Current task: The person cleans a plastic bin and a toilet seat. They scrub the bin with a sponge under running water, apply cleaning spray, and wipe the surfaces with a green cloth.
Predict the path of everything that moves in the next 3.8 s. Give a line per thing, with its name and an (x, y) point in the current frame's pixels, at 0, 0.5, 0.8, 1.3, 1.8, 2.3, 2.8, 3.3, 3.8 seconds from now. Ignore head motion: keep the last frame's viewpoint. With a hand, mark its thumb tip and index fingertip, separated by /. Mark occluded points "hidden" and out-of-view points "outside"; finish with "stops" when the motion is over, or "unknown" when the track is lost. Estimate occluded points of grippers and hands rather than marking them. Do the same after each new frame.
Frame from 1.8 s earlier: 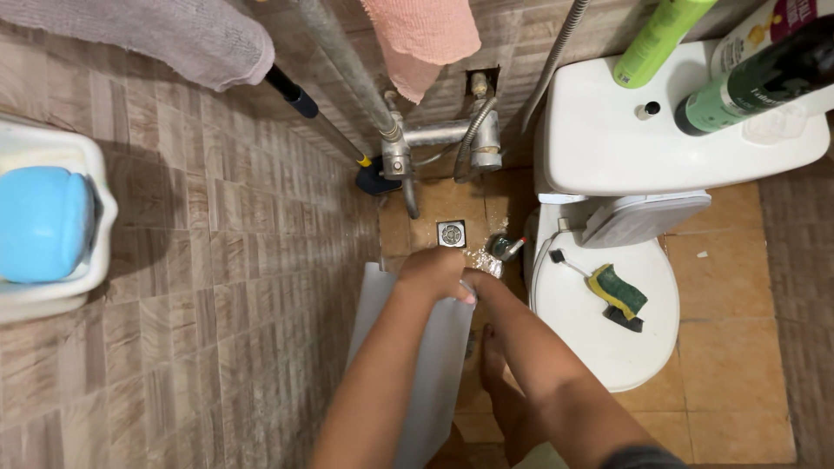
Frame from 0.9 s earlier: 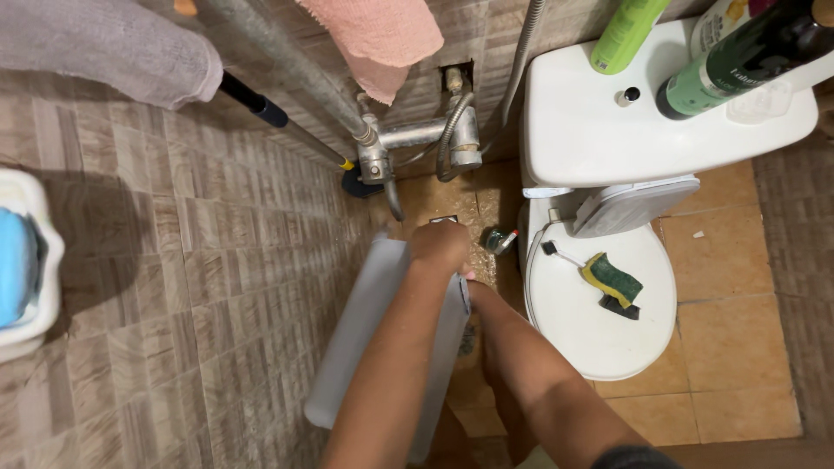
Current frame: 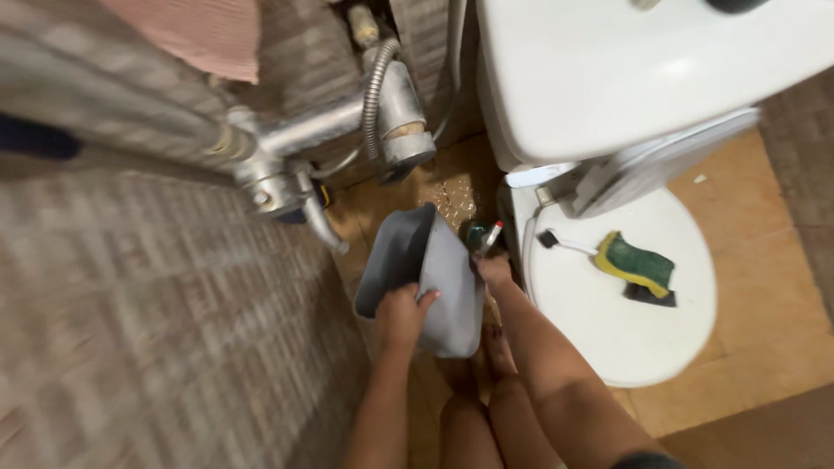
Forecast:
gray plastic bin: (420, 280) (406, 271) (398, 303) (465, 424) (430, 403) (435, 384) (439, 417) (508, 446) (649, 441)
spray bottle of blue cleaner: (482, 237) (483, 246) (486, 281) (578, 400) outside outside outside outside outside
left hand: (441, 291)/(417, 300) (419, 301)/(405, 310) (415, 338)/(400, 349) (408, 395)/(386, 411) (300, 432)/(332, 421) (366, 456)/(392, 442) outside outside (534, 463)/outside
right hand: (473, 251)/(501, 246) (481, 258)/(489, 243) (489, 296)/(497, 276) (574, 422)/(593, 388) outside outside outside outside outside

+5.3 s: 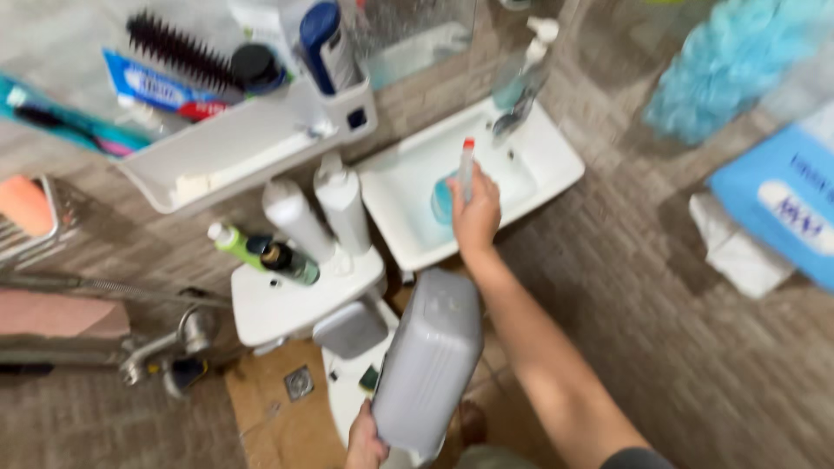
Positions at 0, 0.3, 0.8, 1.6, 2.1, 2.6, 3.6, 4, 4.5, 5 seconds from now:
gray plastic bin: (429, 362) (441, 360) (426, 376) outside (251, 452) (251, 407) (242, 425) (246, 463) outside (288, 426)
spray bottle of blue cleaner: (451, 193) (463, 172) (372, 212) stops
left hand: (367, 397)/(388, 396) (382, 395)/(402, 394) (363, 421)/(384, 421) outside outside (223, 451)/(245, 442) outside/(236, 466) outside outside (218, 453)/(251, 439)
right hand: (450, 183)/(473, 162) (455, 178)/(483, 139) (442, 262)/(439, 255) (230, 377)/(238, 372) (229, 324)/(238, 322) (213, 322)/(218, 329) (218, 335)/(225, 335) (257, 371)/(277, 366) (260, 423)/(275, 410) (307, 382)/(311, 386)

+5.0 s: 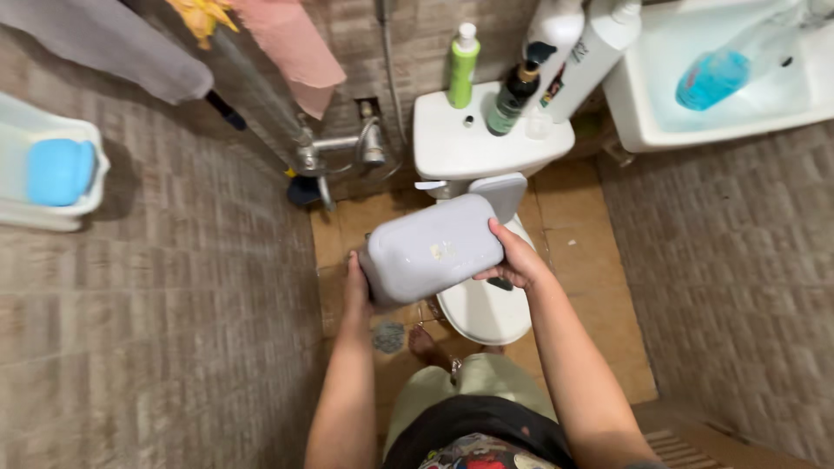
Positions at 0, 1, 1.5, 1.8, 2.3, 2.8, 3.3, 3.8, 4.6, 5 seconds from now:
gray plastic bin: (431, 254) (384, 215) (376, 214) (373, 214) (393, 216) (393, 239) (369, 252) (363, 256) (433, 236) (444, 227)
green and yellow sponge: hidden hidden hidden hidden hidden hidden (439, 226) (444, 247) (519, 254) (519, 249)
white brush with black bristles: (500, 283) (500, 283) (500, 283) (500, 283) (500, 283) (500, 283) (468, 268) (437, 254) (512, 249) (507, 241)
left hand: (351, 252)/(371, 255) (328, 223)/(325, 222) (317, 216)/(308, 222) (313, 214)/(305, 220) (342, 221)/(314, 200) (392, 281)/(362, 227) (367, 261)/(336, 211) (367, 251)/(342, 202) (439, 248)/(425, 197) (474, 227)/(456, 191)
right hand: (494, 219)/(475, 228) (461, 203)/(437, 211) (445, 200)/(422, 208) (442, 199)/(419, 208) (453, 196)/(433, 204) (460, 202)/(447, 210) (432, 239)/(442, 214) (450, 246)/(447, 237) (513, 250)/(527, 238) (513, 247)/(527, 235)

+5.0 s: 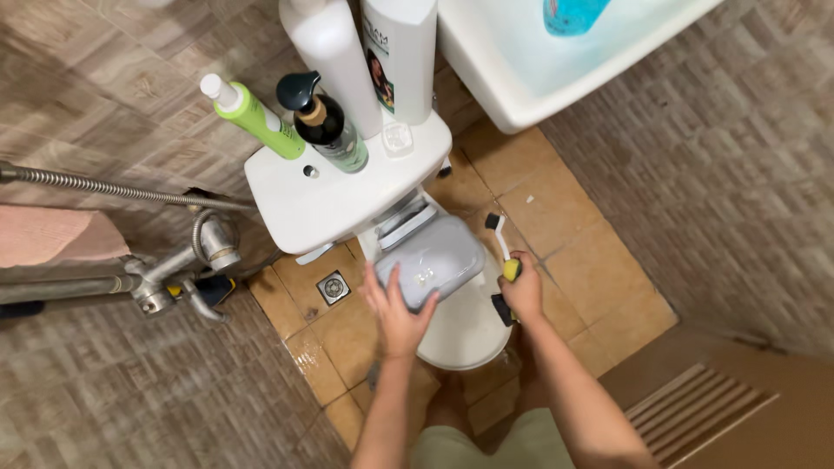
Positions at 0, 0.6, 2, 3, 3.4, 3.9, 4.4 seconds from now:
gray plastic bin: (431, 262) (415, 267) stops
green and yellow sponge: (512, 270) (574, 233) hidden hidden hidden hidden hidden
white brush with black bristles: (503, 246) (564, 209) (589, 119) hidden hidden hidden hidden
left hand: (439, 296)/(400, 267) (565, 223)/(558, 221) (573, 135)/(565, 132) (474, 95)/(469, 95) (487, 115)/(478, 115) (562, 157)/(544, 148) (596, 183)/(572, 176)
right hand: (502, 277)/(512, 256) (563, 236)/(567, 217) (585, 62)/(602, 43) (541, 135)/(537, 128) (544, 146)/(540, 138) (575, 155)/(570, 145) (623, 180)/(611, 176)

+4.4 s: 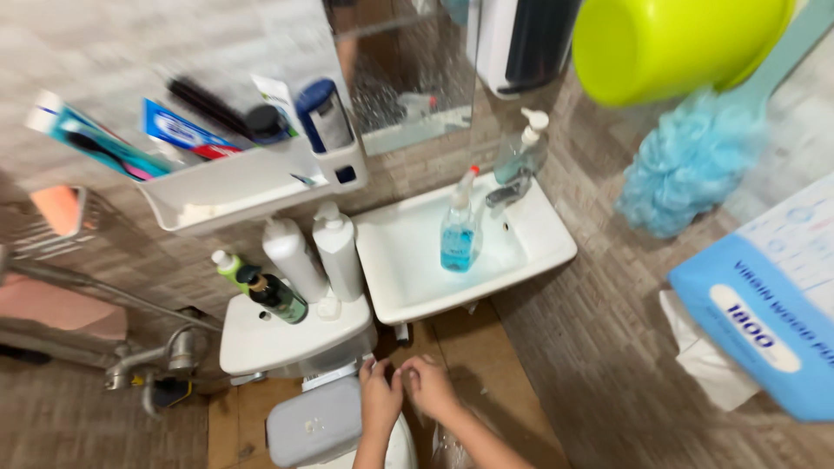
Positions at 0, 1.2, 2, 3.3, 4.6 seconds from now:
gray plastic bin: (317, 422) (317, 422) (347, 420) (367, 435) (367, 435)
gray plastic bin lid: (330, 378) (330, 378) (313, 368) (342, 408) (328, 407)
left hand: (397, 369)/(386, 359) (272, 415)/(268, 405) (282, 435)/(276, 391) (273, 414)/(272, 405) (282, 433)/(264, 422)
right hand: (413, 372)/(405, 367) (302, 395)/(302, 379) (297, 371)/(311, 364) (373, 390)/(391, 388) (349, 398)/(373, 368)

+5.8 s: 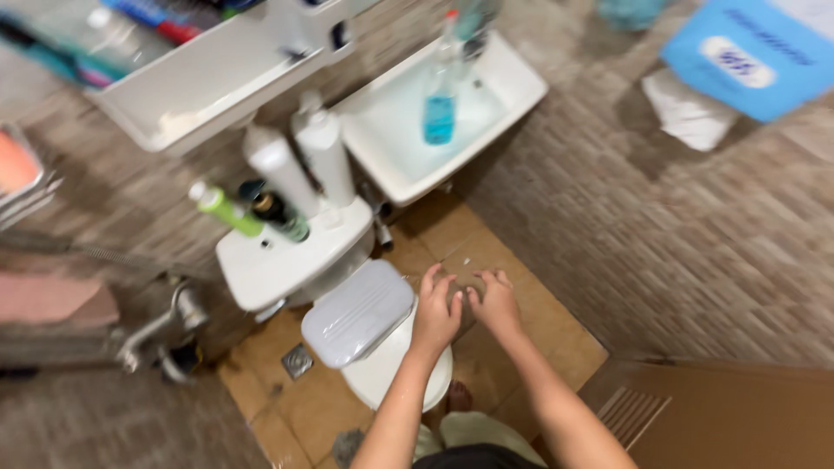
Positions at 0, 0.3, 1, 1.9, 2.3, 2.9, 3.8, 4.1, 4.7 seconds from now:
brown door with metal knob: (723, 419) (723, 419) (723, 419) outside outside outside outside stops
left hand: (459, 295)/(455, 277) (545, 324)/(547, 309) outside outside (646, 413)/(652, 408) (594, 338)/(586, 319) (740, 423)/(743, 417) (772, 441)/(775, 438) outside
right hand: (471, 291)/(477, 272) (549, 322)/(555, 310) outside outside (699, 452)/(683, 435) (650, 376)/(658, 368) (737, 461)/(731, 460) outside outside

